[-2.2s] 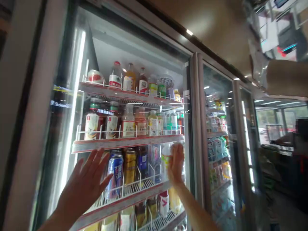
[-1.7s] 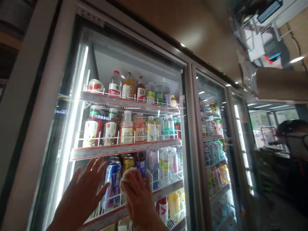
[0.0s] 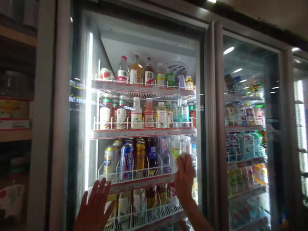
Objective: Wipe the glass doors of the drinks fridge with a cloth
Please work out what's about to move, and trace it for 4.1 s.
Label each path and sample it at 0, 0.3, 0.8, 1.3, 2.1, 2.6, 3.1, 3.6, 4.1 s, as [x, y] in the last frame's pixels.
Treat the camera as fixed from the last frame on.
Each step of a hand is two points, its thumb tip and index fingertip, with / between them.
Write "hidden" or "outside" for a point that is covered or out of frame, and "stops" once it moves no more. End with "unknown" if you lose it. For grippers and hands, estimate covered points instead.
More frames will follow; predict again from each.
small white cleaning cloth: [184, 160] [171, 160] [144, 171] [174, 168] [179, 143] [149, 138] [153, 128] [157, 118] [108, 161]
left hand: [113, 202]/[110, 185] [107, 201]/[109, 185] [107, 202]/[107, 187] [105, 203]/[108, 188] [102, 177]/[94, 159] [101, 154]/[94, 138] [102, 149]/[96, 132] [103, 143]/[97, 128] [91, 190]/[88, 171]
right hand: [178, 172]/[176, 158] [162, 175]/[158, 162] [148, 182]/[138, 170] [167, 184]/[165, 170] [177, 153]/[169, 144] [163, 142]/[157, 130] unknown

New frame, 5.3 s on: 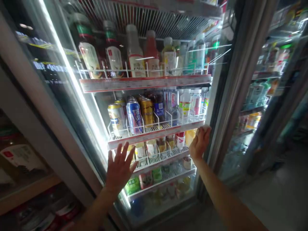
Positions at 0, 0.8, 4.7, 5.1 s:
small white cleaning cloth: [205, 131] [185, 138] [126, 167] [138, 169]
left hand: [137, 158]/[136, 147] [136, 163]/[137, 155] [142, 161]/[132, 155] [151, 164]/[146, 160]
right hand: [192, 135]/[197, 124] [180, 152]/[178, 139] [211, 175]/[210, 169] [184, 154]/[190, 149]

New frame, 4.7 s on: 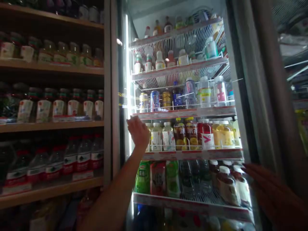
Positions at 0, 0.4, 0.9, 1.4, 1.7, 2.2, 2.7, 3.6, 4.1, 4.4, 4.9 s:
small white cleaning cloth: [135, 121] [142, 126] [166, 151] [145, 158] [155, 164] [158, 163] [209, 160] [241, 189] [202, 204] [197, 215] [191, 209]
left hand: [148, 124]/[142, 115] [156, 130]/[150, 120] [161, 160]/[162, 148] [149, 169]/[152, 158] [152, 171]/[155, 161] [160, 171]/[159, 160] [150, 182]/[143, 167] [156, 187]/[147, 174] [163, 206]/[155, 191] [162, 210]/[155, 193] [142, 218]/[140, 200]
right hand: [256, 177]/[250, 164] [199, 137]/[204, 123] [195, 149]/[197, 134] [193, 162]/[193, 146] [193, 169]/[190, 156] [177, 185]/[172, 172] [201, 170]/[199, 158] [220, 200]/[221, 186] [213, 224]/[202, 206] outside/[198, 216] outside/[177, 212]

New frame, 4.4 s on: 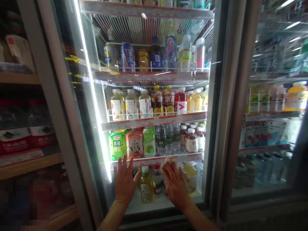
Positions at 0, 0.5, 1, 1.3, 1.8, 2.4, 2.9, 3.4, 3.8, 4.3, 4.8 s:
small white cleaning cloth: [168, 166] [164, 163] [115, 184] [100, 192] [123, 136] [160, 123] [166, 146] [180, 137] [200, 131] [183, 139] [197, 127]
left hand: [139, 170]/[132, 158] [119, 181]/[115, 168] [100, 189]/[99, 174] [86, 190]/[84, 174] [105, 169]/[99, 156] [127, 155]/[118, 143] [140, 154]/[134, 142] [153, 145]/[149, 132] stops
right hand: [176, 177]/[170, 165] [159, 180]/[153, 167] [123, 187]/[108, 180] [106, 198]/[94, 191] [127, 161]/[115, 150] [159, 149]/[153, 137] [166, 154]/[159, 145] [181, 147]/[175, 137] [193, 141]/[194, 129] [187, 148]/[187, 136] [184, 141]/[186, 128]

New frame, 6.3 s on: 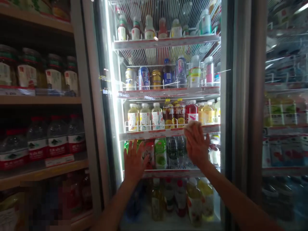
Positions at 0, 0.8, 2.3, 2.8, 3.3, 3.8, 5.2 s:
small white cleaning cloth: [193, 128] [166, 134] [114, 138] [141, 133] [158, 130] [129, 126] [151, 123]
left hand: [147, 154]/[144, 142] [173, 144]/[173, 132] [128, 137]/[119, 127] [145, 139]/[141, 127] [157, 138]/[156, 126] [138, 129]/[133, 117] [152, 130]/[150, 117]
right hand: [182, 144]/[179, 133] [195, 143]/[197, 131] [194, 143]/[195, 132] [189, 143]/[189, 132] [180, 137]/[180, 124] [180, 137]/[179, 125] [190, 129]/[192, 116]

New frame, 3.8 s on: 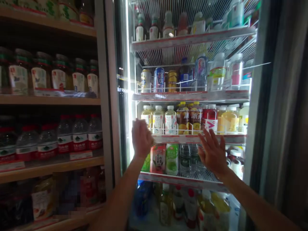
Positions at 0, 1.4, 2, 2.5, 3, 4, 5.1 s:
small white cleaning cloth: [144, 130] [167, 128] [141, 125] [138, 118] [166, 116] [187, 127] [222, 141]
left hand: [153, 133]/[149, 121] [167, 136]/[166, 122] [147, 130]/[143, 119] [151, 123]/[148, 111] [170, 127]/[169, 113] [180, 149]/[184, 139] [165, 148]/[162, 137]
right hand: [197, 146]/[199, 134] [211, 138]/[213, 124] [210, 140]/[214, 125] [212, 137]/[214, 124] [214, 138]/[214, 125] [179, 136]/[178, 130] [210, 151]/[212, 140]

